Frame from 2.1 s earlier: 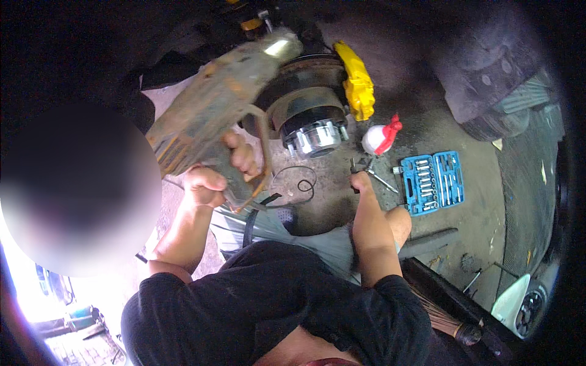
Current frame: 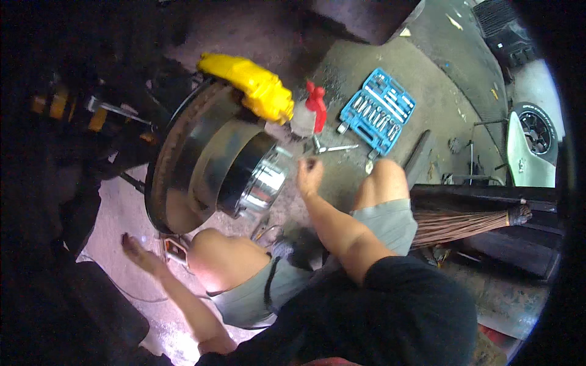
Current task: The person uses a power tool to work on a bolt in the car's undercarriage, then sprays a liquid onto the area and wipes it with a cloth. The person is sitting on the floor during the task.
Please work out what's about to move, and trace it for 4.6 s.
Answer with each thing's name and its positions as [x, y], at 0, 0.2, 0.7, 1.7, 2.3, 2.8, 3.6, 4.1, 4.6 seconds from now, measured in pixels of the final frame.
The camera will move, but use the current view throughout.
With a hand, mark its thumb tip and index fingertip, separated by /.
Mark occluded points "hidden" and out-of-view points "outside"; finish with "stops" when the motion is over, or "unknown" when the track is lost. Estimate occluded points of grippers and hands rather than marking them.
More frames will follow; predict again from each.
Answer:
white pump spray bottle with red top: [309, 113] [299, 111] [352, 114] [468, 168] [430, 163] [431, 152] [487, 168] [461, 157] [438, 141]
left hand: [137, 240]/[132, 237] [118, 198]/[90, 178] [242, 105]/[179, 52] [242, 106]/[185, 73] [244, 107]/[194, 75] [242, 108]/[193, 77] stops
right hand: [288, 165]/[297, 163] [304, 112]/[316, 111] [346, 109]/[321, 127] [448, 154]/[409, 165] [418, 148]/[386, 167] [417, 143]/[386, 161] [469, 153]/[426, 165] [451, 139]/[415, 156] [425, 119]/[391, 143]

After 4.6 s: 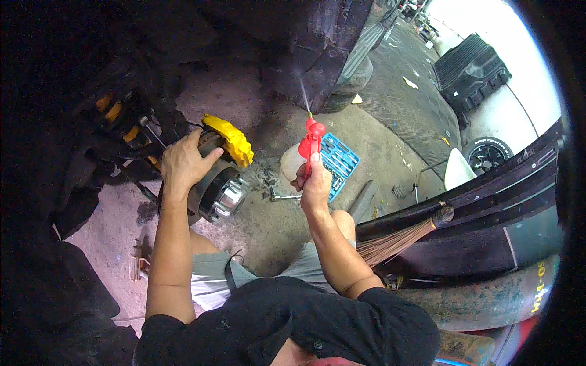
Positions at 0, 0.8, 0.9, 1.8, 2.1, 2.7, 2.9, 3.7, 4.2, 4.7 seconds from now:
white pump spray bottle with red top: [305, 156] [299, 144] [298, 144] [299, 165] [314, 169] [316, 171] [313, 169] [277, 159] [281, 168] [269, 207]
right hand: [318, 154]/[302, 172] [310, 145]/[295, 158] [306, 146]/[292, 158] [303, 162]/[292, 177] [323, 171]/[310, 182] [333, 174]/[316, 192] [333, 171]/[317, 188] [300, 159]/[288, 177] [301, 167]/[290, 183] [265, 219]/[264, 218]

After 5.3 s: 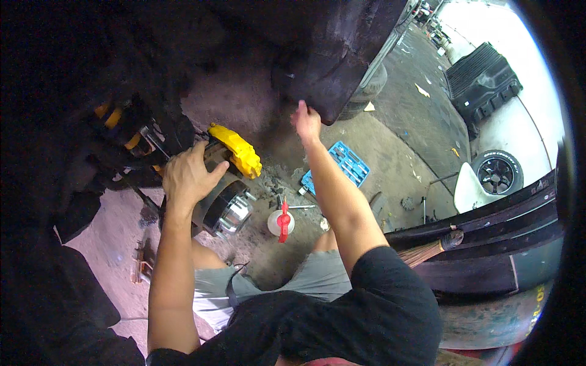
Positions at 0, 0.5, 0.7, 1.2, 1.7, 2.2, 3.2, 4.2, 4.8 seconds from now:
right hand: [300, 104]/[297, 116] [299, 73]/[297, 87] [310, 78]/[298, 90] [300, 84]/[301, 99] [308, 70]/[290, 80] [309, 84]/[285, 93] [339, 94]/[326, 104] [325, 91]/[315, 102] [336, 94]/[325, 103]

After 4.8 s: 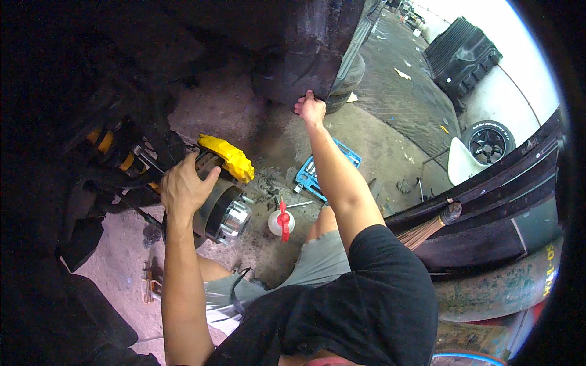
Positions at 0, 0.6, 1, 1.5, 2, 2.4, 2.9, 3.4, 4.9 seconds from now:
right hand: [310, 90]/[301, 101] [309, 86]/[299, 98] [309, 81]/[298, 92] [297, 163]/[295, 167] [295, 205]/[297, 205] [297, 205]/[298, 203] [296, 207]/[299, 207] [296, 204]/[296, 204] [330, 145]/[334, 145]

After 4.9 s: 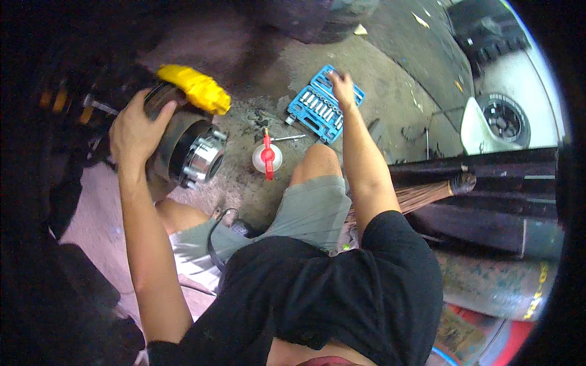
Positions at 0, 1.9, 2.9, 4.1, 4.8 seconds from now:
chrome ratchet wrench: [287, 138] [267, 66] [262, 36] outside outside
right hand: [332, 75]/[337, 76] [274, 57]/[267, 57] [253, 32]/[260, 35] outside outside

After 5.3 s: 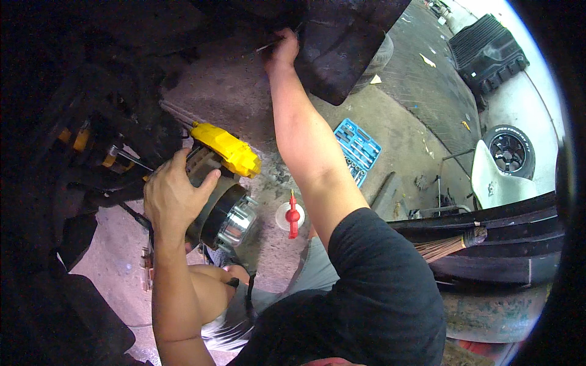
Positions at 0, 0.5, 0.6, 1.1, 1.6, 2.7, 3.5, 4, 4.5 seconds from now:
chrome ratchet wrench: [272, 43] [279, 46] [282, 46] [279, 33] [283, 35] [333, 77] [303, 69] [335, 77] [351, 98]
right hand: [278, 30]/[278, 27] [278, 32]/[281, 32] [280, 30]/[281, 31] [286, 22]/[285, 20] [275, 28]/[275, 31] [318, 65]/[321, 75] [327, 59]/[323, 63] [316, 64]/[319, 71] [318, 72]/[332, 76]

